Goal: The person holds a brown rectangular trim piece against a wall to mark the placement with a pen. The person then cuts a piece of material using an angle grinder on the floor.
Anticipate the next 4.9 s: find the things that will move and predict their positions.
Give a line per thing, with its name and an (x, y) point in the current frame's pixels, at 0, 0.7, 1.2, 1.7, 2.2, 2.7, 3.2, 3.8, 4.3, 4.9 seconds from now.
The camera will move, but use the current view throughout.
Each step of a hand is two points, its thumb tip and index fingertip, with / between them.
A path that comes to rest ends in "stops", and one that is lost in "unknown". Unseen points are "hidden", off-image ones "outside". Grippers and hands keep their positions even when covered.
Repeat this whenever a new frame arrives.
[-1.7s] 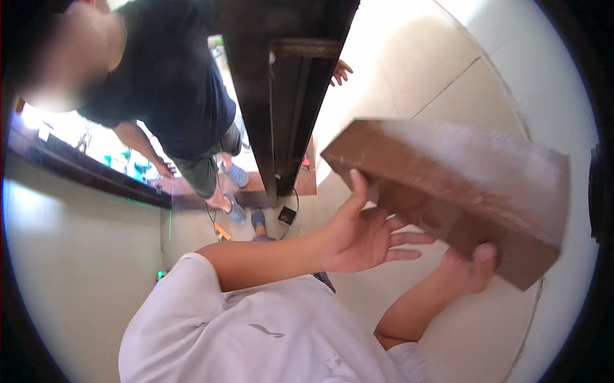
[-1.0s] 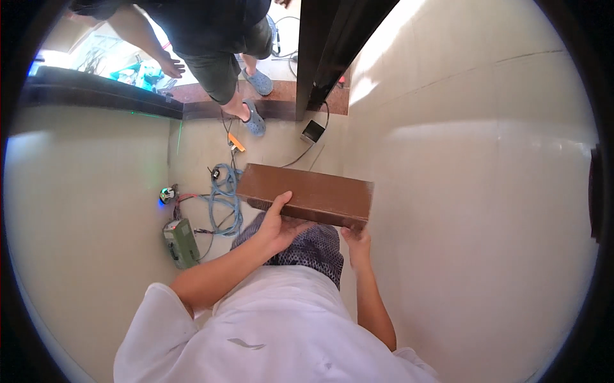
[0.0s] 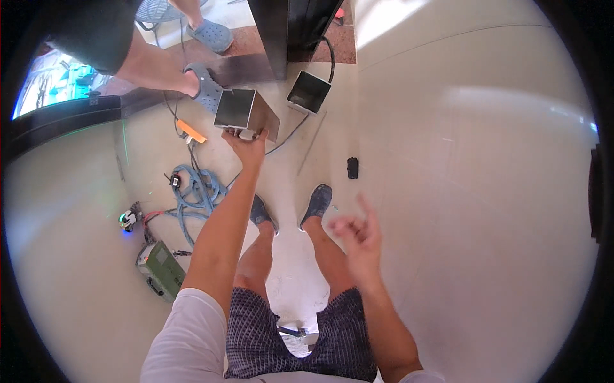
brown rectangular metal tube: (247, 114) (238, 146) (217, 265) (217, 281) (222, 310) (209, 341) (210, 349) (226, 359) outside outside
left hand: (269, 128)/(233, 123) (261, 157)/(226, 149) (234, 273)/(220, 274) (238, 310)/(210, 305) (241, 337)/(225, 328) (229, 352)/(219, 345) (228, 361)/(217, 353) (269, 367)/(260, 359) (247, 369)/(238, 360) (235, 355)/(235, 345)
right hand: (341, 225)/(361, 197) (302, 252)/(305, 239) (278, 297)/(269, 268) (255, 299)/(234, 273) (258, 315)/(235, 291) (302, 314)/(303, 280) (244, 367)/(218, 335) (242, 372)/(216, 350) outside/(233, 382) outside

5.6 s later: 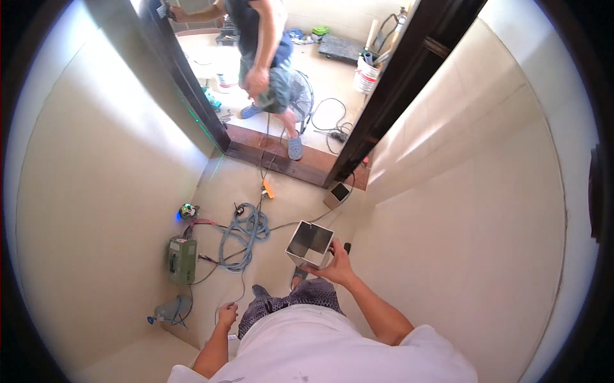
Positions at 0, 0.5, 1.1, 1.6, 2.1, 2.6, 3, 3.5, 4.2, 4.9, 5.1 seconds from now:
brown rectangular metal tube: (310, 245) (307, 244) (286, 213) (278, 171) (235, 159) (232, 148) (234, 150) (240, 151) (240, 156) (241, 161) (241, 163)
left hand: (238, 304)/(237, 302) (270, 276)/(262, 258) (299, 244)/(298, 225) (287, 203)/(289, 187) (246, 173)/(236, 163) (248, 158)/(233, 148) (247, 159)/(233, 150) (251, 157)/(236, 149) (249, 159)/(234, 152) (248, 164)/(235, 158) (247, 166)/(235, 159)
right hand: (312, 268)/(325, 243) (312, 268)/(321, 240) (301, 233)/(304, 194) (288, 184)/(292, 147) (400, 188)/(407, 182) (430, 171)/(436, 165) (421, 184)/(425, 179) (404, 186)/(408, 182) (389, 174)/(393, 170) (380, 159)/(382, 153) (375, 149)/(377, 142)

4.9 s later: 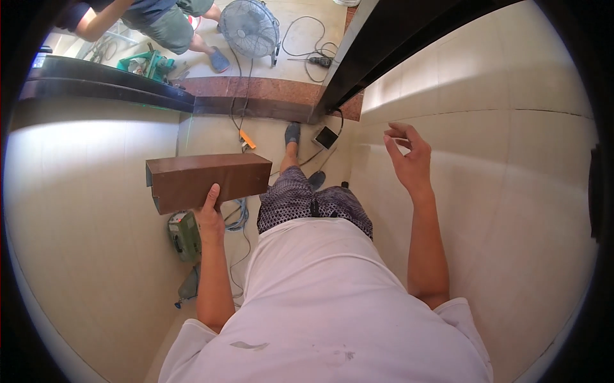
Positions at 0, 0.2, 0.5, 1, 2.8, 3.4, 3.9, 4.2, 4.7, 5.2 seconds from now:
brown rectangular metal tube: (207, 182) (208, 184) (209, 183) (217, 195) (336, 146) (451, 119) (454, 93) (439, 94) (483, 95) hidden
green marking pen: hidden hidden hidden (149, 68) (536, 311) hidden hidden hidden hidden hidden
left hand: (215, 187)/(199, 176) (216, 189)/(200, 178) (217, 189)/(201, 179) (222, 201)/(208, 192) (326, 192)/(323, 184) (431, 168)/(436, 144) (436, 120)/(437, 97) (423, 116)/(426, 93) (468, 126)/(472, 90) unknown
right hand: (389, 137)/(391, 125) (379, 126)/(382, 112) (364, 89)/(377, 73) (356, 64)/(367, 57) (540, 302)/(510, 296) (536, 339)/(509, 329) unknown

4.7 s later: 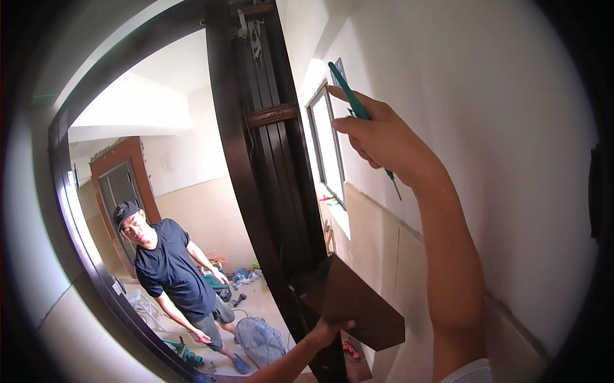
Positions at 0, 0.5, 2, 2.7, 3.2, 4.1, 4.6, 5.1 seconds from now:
brown rectangular metal tube: (353, 304) (353, 203) (245, 239) (246, 284) (268, 293) (296, 328) (292, 325) (288, 311)
green marking pen: (364, 121) (449, 269) outside outside outside outside outside (304, 382)
left hand: (352, 322)/(351, 306) (346, 209)/(352, 196) (199, 225)/(234, 209) (222, 289)/(255, 270) (243, 289)/(272, 275) (255, 316)/(277, 305) (255, 314)/(264, 307) (260, 324)/(274, 312)
right hand: (339, 126)/(338, 108) (411, 274)/(418, 226) outside outside outside outside/(302, 382) outside (299, 382)/(311, 372)

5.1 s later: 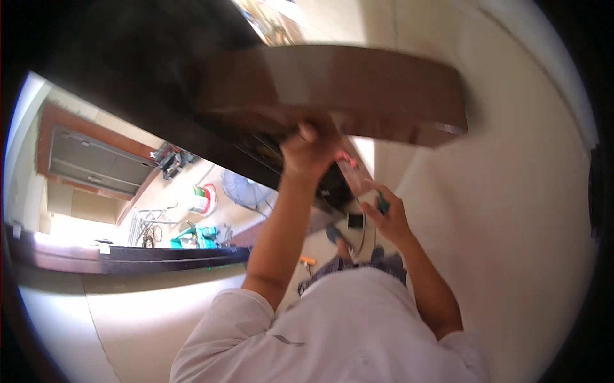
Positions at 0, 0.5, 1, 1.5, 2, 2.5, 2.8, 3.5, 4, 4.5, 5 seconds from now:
brown rectangular metal tube: (331, 94) (332, 78) (315, 55) (324, 41) (312, 62) (303, 68) (303, 66) (307, 71) (310, 75) (317, 77) (313, 73)
green marking pen: (382, 201) (409, 138) (392, 82) (388, 63) (371, 76) (377, 80) (374, 82) (383, 86) (390, 87) stops
left hand: (296, 133)/(307, 106) (294, 116)/(323, 75) (280, 92)/(307, 53) (288, 93)/(302, 49) (302, 92)/(305, 64) (312, 89)/(309, 67) (309, 89)/(312, 63) (316, 100)/(311, 77) (326, 98)/(322, 77) (337, 105)/(331, 87) (329, 101)/(326, 83)
right hand: (364, 204)/(369, 184) (387, 105)/(385, 133) (363, 50)/(370, 93) (345, 40)/(351, 70) (353, 53)/(353, 87) (381, 47)/(351, 69) (374, 52)/(349, 72) (373, 61)/(374, 83) (390, 56)/(375, 78) (388, 60)/(382, 83) (383, 62)/(380, 83)

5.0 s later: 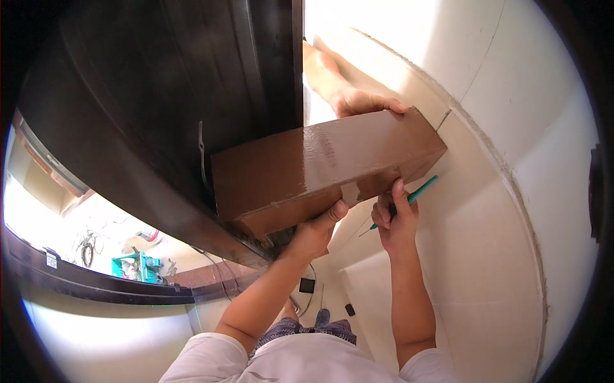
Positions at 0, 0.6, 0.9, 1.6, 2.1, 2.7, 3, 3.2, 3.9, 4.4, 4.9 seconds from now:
green marking pen: (402, 203) (401, 201) (406, 204) (425, 235) (407, 224) (409, 224) (397, 230) (399, 224) (395, 234) (388, 226) (448, 228)
left hand: (339, 207)/(334, 179) (293, 217)/(286, 188) (284, 214)/(289, 183) (279, 215)/(280, 182) (278, 217)/(281, 182) (275, 217)/(280, 182) (274, 217)/(282, 183) (276, 217)/(283, 183) (284, 219)/(286, 184) (285, 219)/(291, 185) (289, 219)/(292, 184)
right hand: (401, 180)/(388, 195) (389, 178)/(393, 205) (395, 183)/(389, 205) (411, 216)/(423, 214) (400, 206)/(407, 205) (402, 205)/(409, 206) (398, 209)/(403, 209) (399, 206)/(403, 205) (400, 215)/(403, 214) (390, 213)/(392, 213) (436, 195)/(436, 200)

